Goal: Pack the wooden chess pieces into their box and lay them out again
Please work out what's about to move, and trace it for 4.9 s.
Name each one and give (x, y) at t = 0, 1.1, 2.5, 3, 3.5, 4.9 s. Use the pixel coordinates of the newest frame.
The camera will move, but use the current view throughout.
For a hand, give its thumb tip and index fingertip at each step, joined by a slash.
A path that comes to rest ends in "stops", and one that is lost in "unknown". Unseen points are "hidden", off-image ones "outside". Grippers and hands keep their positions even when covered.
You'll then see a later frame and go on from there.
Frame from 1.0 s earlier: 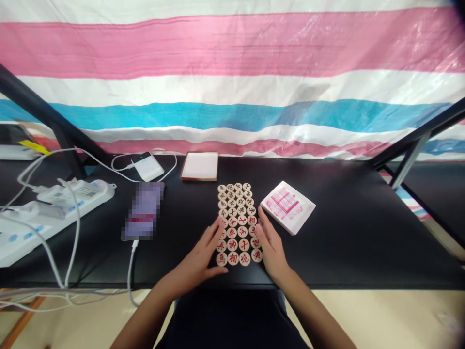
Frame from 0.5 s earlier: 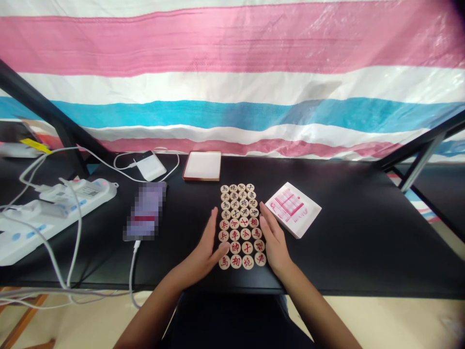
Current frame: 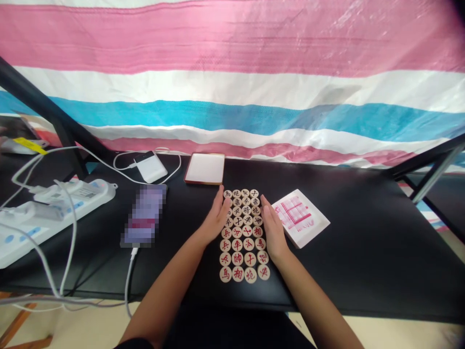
white square box tray: (300, 218) (300, 218) (306, 214) (322, 217) (328, 222) (331, 223)
folded pink-and-white chessboard sheet: (296, 214) (296, 214) (305, 211) (322, 215) (329, 217) (279, 226)
left hand: (228, 199)/(223, 186) (227, 230)/(217, 207) (211, 201)/(212, 195) (212, 204)/(213, 197) stops
right hand: (267, 207)/(263, 196) (269, 233)/(268, 215) (305, 214)/(312, 203) (324, 217)/(333, 214) (336, 215)/(339, 215) (333, 250)/(332, 247)

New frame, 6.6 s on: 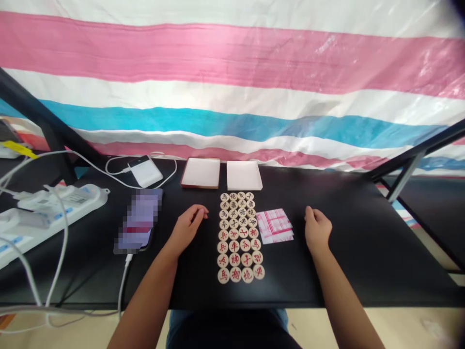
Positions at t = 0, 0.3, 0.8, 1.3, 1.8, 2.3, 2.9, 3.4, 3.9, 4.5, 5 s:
left hand: (203, 211)/(207, 214) (206, 217)/(209, 218) (208, 218)/(211, 220) (211, 218)/(213, 220) stops

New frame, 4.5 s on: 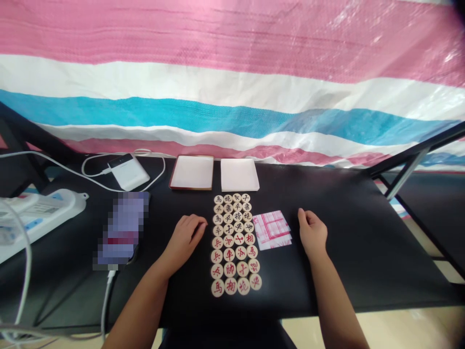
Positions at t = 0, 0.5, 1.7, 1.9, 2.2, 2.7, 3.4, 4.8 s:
white square box tray: (239, 174) (239, 174) (239, 174) (239, 174) (239, 174) (239, 174) (239, 174) (283, 188)
right hand: (301, 211)/(303, 226) (300, 211)/(301, 226) (299, 211)/(301, 226) (299, 211)/(301, 226) (300, 210)/(300, 224) (300, 209)/(300, 224) (300, 209)/(300, 223) (303, 204)/(305, 203)

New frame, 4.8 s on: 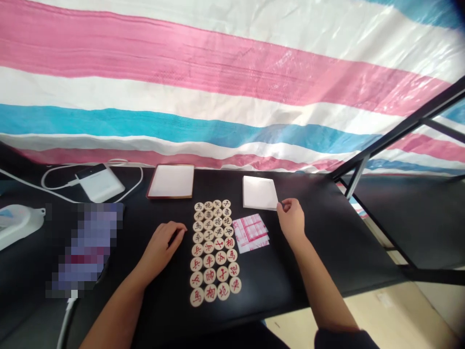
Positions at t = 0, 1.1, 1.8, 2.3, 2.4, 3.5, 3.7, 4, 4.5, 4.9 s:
white square box tray: (260, 193) (259, 193) (261, 211) (262, 215) (262, 215) (262, 215) (262, 215) (263, 216) (262, 216) (253, 222)
folded pink-and-white chessboard sheet: (251, 233) (272, 190) (266, 212) (260, 217) (259, 217) (257, 216) (258, 215) (262, 217) (261, 218) (248, 224)
right hand: (277, 206)/(279, 205) (278, 189)/(288, 186) (264, 226)/(261, 227) (264, 222)/(254, 212) (262, 221)/(255, 211) (255, 212)/(252, 210) (257, 209)/(255, 211) (277, 212)/(281, 210) (277, 213)/(278, 217) (246, 207)/(248, 204)

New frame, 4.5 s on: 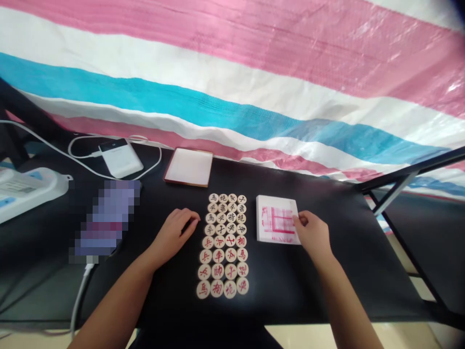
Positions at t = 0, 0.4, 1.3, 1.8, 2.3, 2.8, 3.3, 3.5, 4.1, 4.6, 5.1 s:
folded pink-and-white chessboard sheet: (279, 222) (269, 230) (270, 235) stops
round wooden chess piece with black character: (242, 200) (242, 200) (242, 198) (261, 207) (257, 207) stops
round wooden chess piece with black character: (241, 208) (241, 208) (241, 208) (241, 208) (241, 208) (241, 208) (241, 208) (241, 208) (253, 200) (265, 207) hidden
right hand: (296, 219)/(296, 224) (265, 209)/(267, 205) (245, 198)/(245, 196) (263, 210)/(263, 207) (260, 210)/(257, 204) (262, 223)/(262, 223) (257, 225)/(257, 231) (254, 216)/(253, 216) (256, 202)/(255, 199) (265, 210)/(268, 206) (248, 206)/(248, 202)

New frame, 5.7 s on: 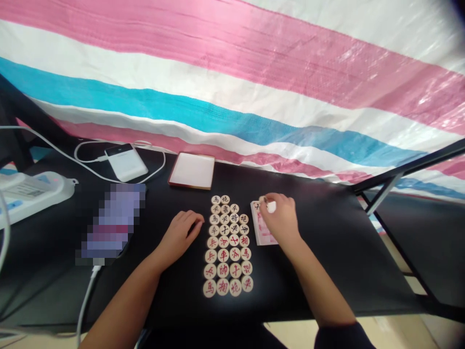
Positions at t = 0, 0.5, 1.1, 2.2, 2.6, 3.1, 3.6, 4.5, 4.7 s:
round wooden chess piece with black character: (262, 201) (272, 208) stops
round wooden chess piece with black character: (216, 200) (216, 200) (216, 200) (216, 200) (213, 201) (269, 199) (282, 207) stops
right hand: (263, 201)/(263, 200) (274, 211)/(275, 205) (268, 210)/(271, 204) (257, 205)/(258, 199) (212, 201)/(216, 197) (266, 198)/(269, 198) (281, 209)/(280, 205) (225, 199)/(231, 198) (224, 195)/(230, 194)

